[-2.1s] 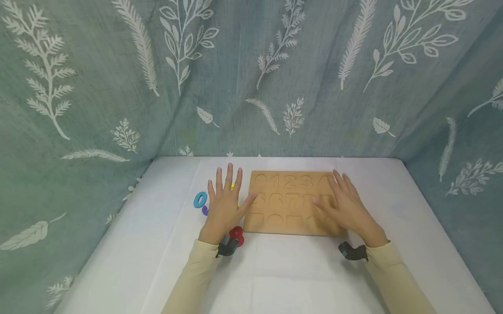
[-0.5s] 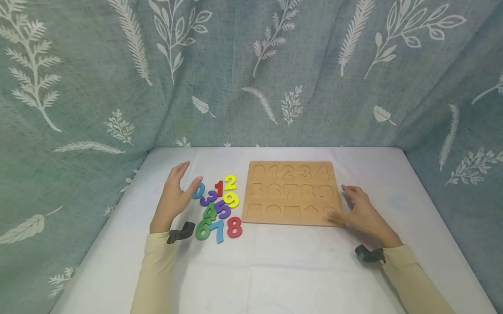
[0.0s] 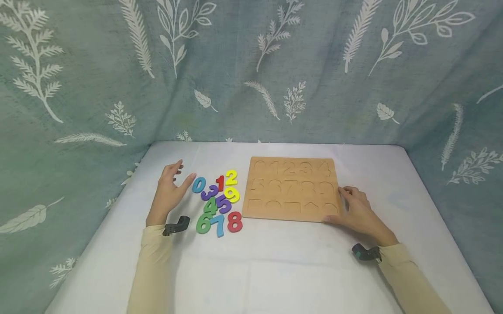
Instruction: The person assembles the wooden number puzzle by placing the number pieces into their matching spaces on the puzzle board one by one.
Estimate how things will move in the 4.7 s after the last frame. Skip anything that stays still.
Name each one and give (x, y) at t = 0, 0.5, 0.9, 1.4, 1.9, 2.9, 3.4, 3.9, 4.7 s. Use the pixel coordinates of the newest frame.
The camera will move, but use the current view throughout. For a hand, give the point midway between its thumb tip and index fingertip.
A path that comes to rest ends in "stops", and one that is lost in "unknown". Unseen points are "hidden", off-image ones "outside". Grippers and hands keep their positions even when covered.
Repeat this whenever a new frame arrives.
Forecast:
blue wooden number 0: (199, 185) (199, 185) (199, 185) (198, 185) (198, 185) (196, 186) (197, 185) (200, 182) (208, 177)
left hand: (179, 168) (182, 179) (186, 182) (188, 184) (189, 186) (187, 186) (188, 185) (191, 183) (200, 177)

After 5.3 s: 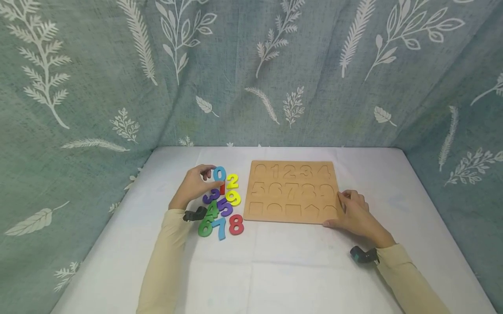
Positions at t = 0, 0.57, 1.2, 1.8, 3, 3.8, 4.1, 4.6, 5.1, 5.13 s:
blue wooden number 0: (219, 174) (225, 172) (234, 167) (241, 164) (254, 163) (258, 166) (260, 169) stops
left hand: (211, 175) (217, 172) (225, 168) (232, 165) (245, 163) (250, 166) stops

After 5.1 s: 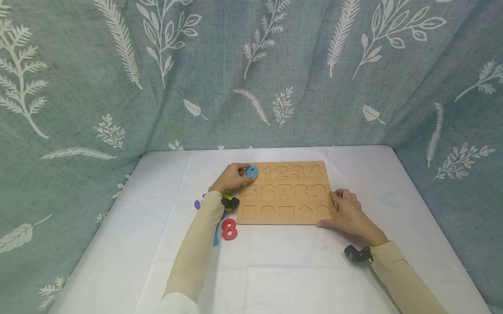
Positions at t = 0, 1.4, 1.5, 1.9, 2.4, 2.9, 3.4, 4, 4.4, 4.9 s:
left hand: (244, 172) (238, 164) (236, 163) (229, 162) (212, 170) (198, 184) (186, 196) (183, 215) (188, 224) (191, 230)

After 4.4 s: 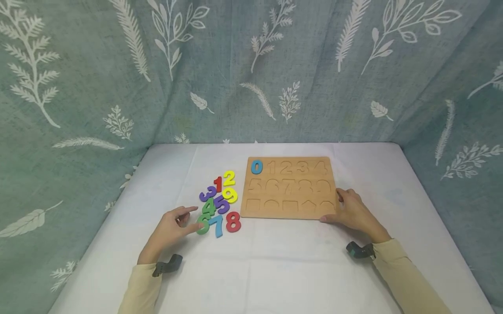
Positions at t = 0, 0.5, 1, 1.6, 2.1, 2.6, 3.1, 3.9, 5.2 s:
green wooden number 6: (203, 225) (203, 225) (202, 225) (203, 224) (202, 224) (202, 221) (205, 212) (215, 197) (244, 180)
left hand: (193, 216) (195, 222) (196, 226) (194, 226) (194, 225) (195, 221) (197, 213) (207, 199) (236, 182)

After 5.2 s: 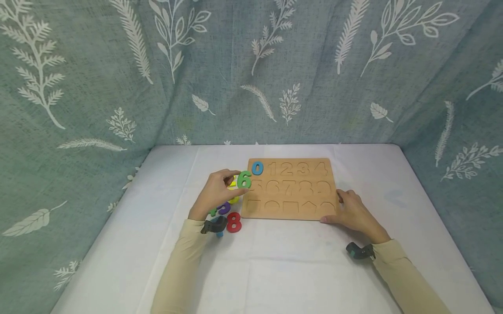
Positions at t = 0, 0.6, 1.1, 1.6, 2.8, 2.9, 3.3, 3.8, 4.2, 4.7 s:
green wooden number 6: (244, 181) (257, 181) (263, 182) (269, 183) (272, 186) stops
left hand: (236, 182) (248, 182) (254, 182) (260, 184) (264, 187) (264, 187) (263, 186) (246, 175) (219, 178) (199, 199)

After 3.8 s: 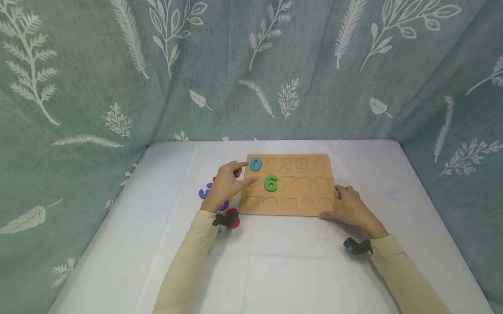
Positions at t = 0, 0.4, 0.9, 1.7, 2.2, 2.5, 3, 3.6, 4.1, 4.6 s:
light blue wooden number 7: (216, 223) (216, 223) (216, 223) (216, 223) (216, 223) (216, 222) (217, 222) (216, 221) (220, 210) (228, 202)
left hand: (244, 172) (217, 174) (197, 195) (197, 218) (205, 223) (206, 224) (206, 224) (206, 222) (209, 214) (216, 203)

